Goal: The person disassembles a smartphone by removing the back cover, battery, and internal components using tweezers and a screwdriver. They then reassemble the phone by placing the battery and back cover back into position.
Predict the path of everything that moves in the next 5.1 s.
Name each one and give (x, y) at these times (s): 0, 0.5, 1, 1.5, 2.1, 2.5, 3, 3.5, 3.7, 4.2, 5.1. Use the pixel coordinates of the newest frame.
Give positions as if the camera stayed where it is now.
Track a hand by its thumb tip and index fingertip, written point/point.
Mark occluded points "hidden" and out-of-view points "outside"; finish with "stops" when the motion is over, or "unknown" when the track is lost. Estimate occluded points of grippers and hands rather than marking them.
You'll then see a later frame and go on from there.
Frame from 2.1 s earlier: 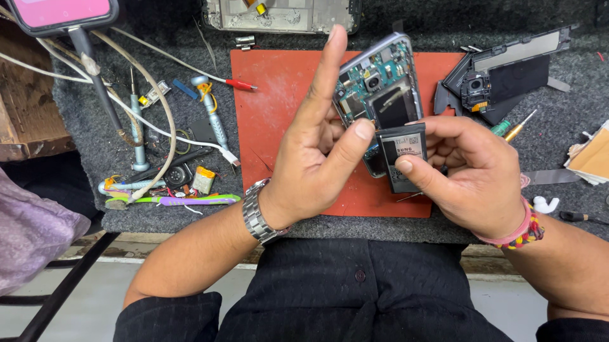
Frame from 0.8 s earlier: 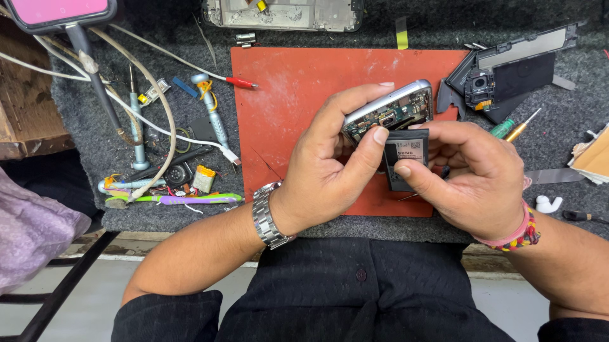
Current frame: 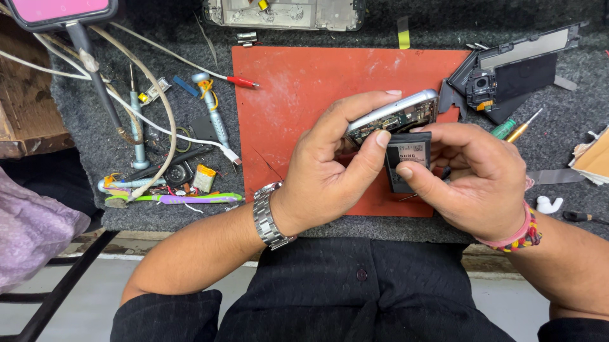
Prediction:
opened smartphone with exposed circuit board: (390, 124) (391, 126) (392, 127) (393, 128) (386, 125) (379, 117) (379, 121) (374, 112) (378, 112) (394, 95) (406, 99)
Samsung phone battery: (408, 162) (411, 164) (411, 165) (411, 167) (409, 156) (398, 131) (398, 133) (394, 120) (399, 120) (418, 106) (426, 108)
left hand: (383, 141)/(387, 105) (386, 145)/(386, 106) (385, 146)/(389, 107) (383, 145)/(389, 111) (372, 129)/(379, 93) (352, 103)/(357, 66) (351, 101)/(356, 64) (344, 95)/(350, 58) (349, 103)/(352, 60) (382, 139)/(383, 96) (390, 152)/(399, 108)
right hand: (407, 169)/(419, 136) (409, 169)/(422, 137) (409, 170)/(423, 138) (408, 171)/(422, 139) (416, 162)/(437, 126) (426, 146)/(441, 115) (408, 148)/(401, 147) (405, 142)/(396, 132) (394, 159)/(394, 135) (408, 151)/(409, 124) (417, 166)/(402, 109)

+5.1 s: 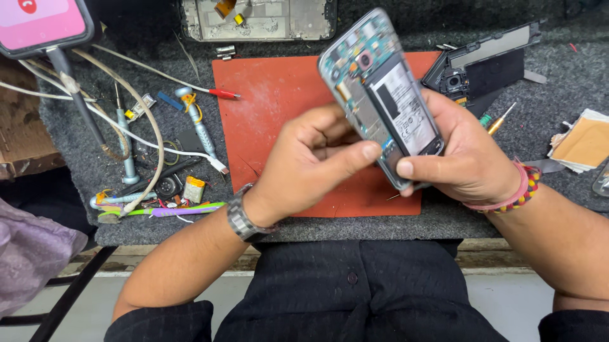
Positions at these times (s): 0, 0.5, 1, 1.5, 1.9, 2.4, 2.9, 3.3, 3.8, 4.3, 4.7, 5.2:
opened smartphone with exposed circuit board: (383, 100) (368, 147) (370, 151) (368, 161) (358, 156) (380, 221) (384, 223) (385, 225) (375, 193) (371, 172) (377, 173) (364, 170)
Samsung phone battery: (402, 107) (390, 147) (394, 154) (391, 164) (381, 160) (394, 230) (392, 236) (391, 238) hidden hidden hidden hidden
left hand: (370, 152)/(377, 109) (377, 216)/(389, 97) (362, 207)/(380, 93) (359, 220)/(381, 112) (336, 200)/(367, 96) (354, 251)/(411, 185) (356, 252)/(406, 203) (362, 249)/(407, 207) (374, 207)/(410, 167) (380, 190)/(399, 132) (383, 190)/(404, 132) (369, 143)/(399, 159)
right hand: (399, 165)/(381, 109) (408, 201)/(374, 170) (412, 203)/(379, 168) (406, 212)/(371, 176) (421, 157)/(394, 154) (434, 150)/(407, 127) (408, 182)/(389, 163) (407, 180)/(388, 172) (414, 149)/(399, 146) (398, 176)/(393, 110) (386, 182)/(391, 113) (391, 161)/(385, 118)

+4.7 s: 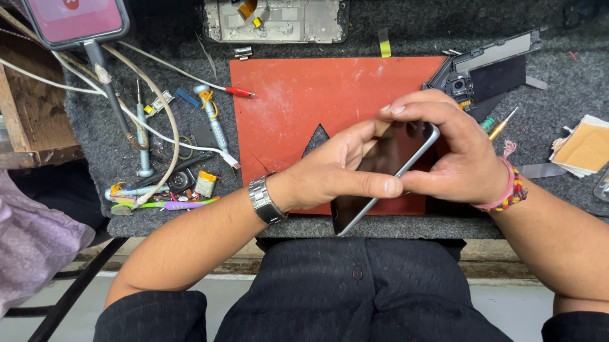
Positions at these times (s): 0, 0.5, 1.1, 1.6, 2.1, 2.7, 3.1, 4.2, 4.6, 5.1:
opened smartphone with exposed circuit board: (383, 171) (371, 169) (372, 171) (372, 173) (375, 165) (354, 146) (338, 130) (349, 119) (354, 115) (354, 114)
Samsung phone battery: hidden hidden hidden hidden hidden (362, 151) (347, 141) (355, 134) (360, 131) (361, 130)
black inner back cover with charging coil: (490, 71) (490, 71) (490, 71) (490, 71) (490, 71) (490, 71) (490, 71) (490, 71) (467, 95) (508, 74)
left hand: (390, 186)/(410, 133) (377, 142)/(404, 158) (378, 148)/(400, 162) (379, 147)/(401, 164) (383, 152)/(403, 141) (352, 107)/(399, 132) (321, 84)/(381, 115) (323, 81)/(380, 83) (359, 120)/(381, 87) (338, 104)/(378, 77)
right hand: (392, 181)/(398, 113) (397, 161)/(392, 119) (409, 145)/(399, 137) (409, 146)/(401, 144) (404, 160)/(404, 100) (379, 175)/(397, 85) (393, 145)/(404, 97) (434, 120)/(439, 100) (445, 113)/(453, 67) (509, 78)/(514, 67)

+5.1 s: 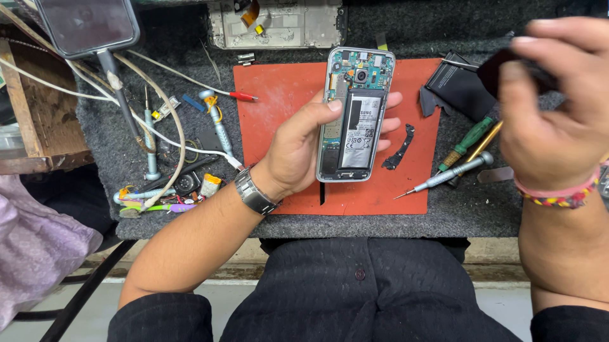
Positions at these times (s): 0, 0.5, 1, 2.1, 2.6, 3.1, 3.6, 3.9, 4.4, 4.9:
opened smartphone with exposed circuit board: (355, 115) (377, 131) (380, 133) (350, 94) (352, 109) (374, 133) (380, 134) (370, 112) (371, 109) (388, 136)
Samsung phone battery: (362, 130) (379, 145) (369, 173) (337, 142) (339, 151) (367, 170) (368, 171) (375, 126) (376, 126) (391, 152)
black inner back cover with charging coil: (504, 72) (415, 133) (396, 139) (351, 91) (354, 105) (383, 128) (390, 134) (397, 134) (415, 166) (415, 166)
left hand: (339, 105)/(378, 79) (351, 114)/(391, 109) (357, 128)/(400, 112) (336, 106)/(352, 77) (335, 114)/(353, 74) (351, 145)/(385, 97) (357, 153)/(395, 103) (350, 113)/(378, 77) (363, 126)/(375, 80) (378, 157)/(400, 108)
right hand: (506, 77)/(511, 66) (453, 108)/(458, 93) (426, 119)/(428, 100) (413, 124)/(416, 106) (400, 142)/(402, 116) (391, 151)/(394, 111) (406, 139)/(416, 108) (440, 138)/(449, 120) (436, 118)/(432, 92) (422, 137)/(414, 107)

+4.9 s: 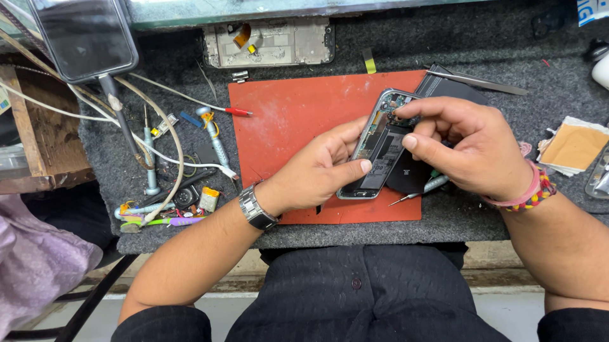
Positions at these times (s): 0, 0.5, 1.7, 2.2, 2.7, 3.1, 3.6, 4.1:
opened smartphone with exposed circuit board: (381, 144) (380, 146) (381, 133) (408, 131) (366, 111) (359, 113) (351, 117) (351, 117)
Samsung phone battery: (383, 160) (384, 156) (385, 141) (393, 135) (399, 130) (409, 106) (303, 60) (250, 38)
left hand: (370, 165)/(389, 117) (372, 171)/(390, 115) (376, 158)/(378, 90) (389, 182)/(401, 115) (348, 132)/(351, 68) (353, 138)/(363, 88) (285, 96)/(280, 74) (248, 88)/(244, 33)
right hand: (412, 145)/(403, 115) (408, 138)/(405, 115) (386, 154)/(403, 105) (400, 151)/(426, 107) (415, 124)/(419, 87) (433, 105)/(426, 75) (393, 152)/(390, 98) (384, 168)/(375, 122)

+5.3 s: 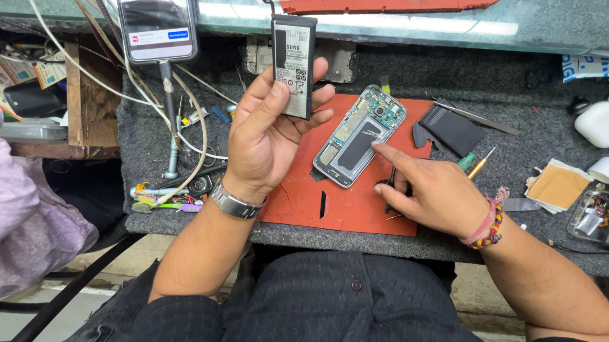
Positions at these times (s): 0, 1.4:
Samsung phone battery: (293, 66) (336, 92)
left hand: (279, 86)/(298, 57) (315, 103)/(345, 88)
right hand: (383, 192)/(376, 147) (413, 171)/(409, 147)

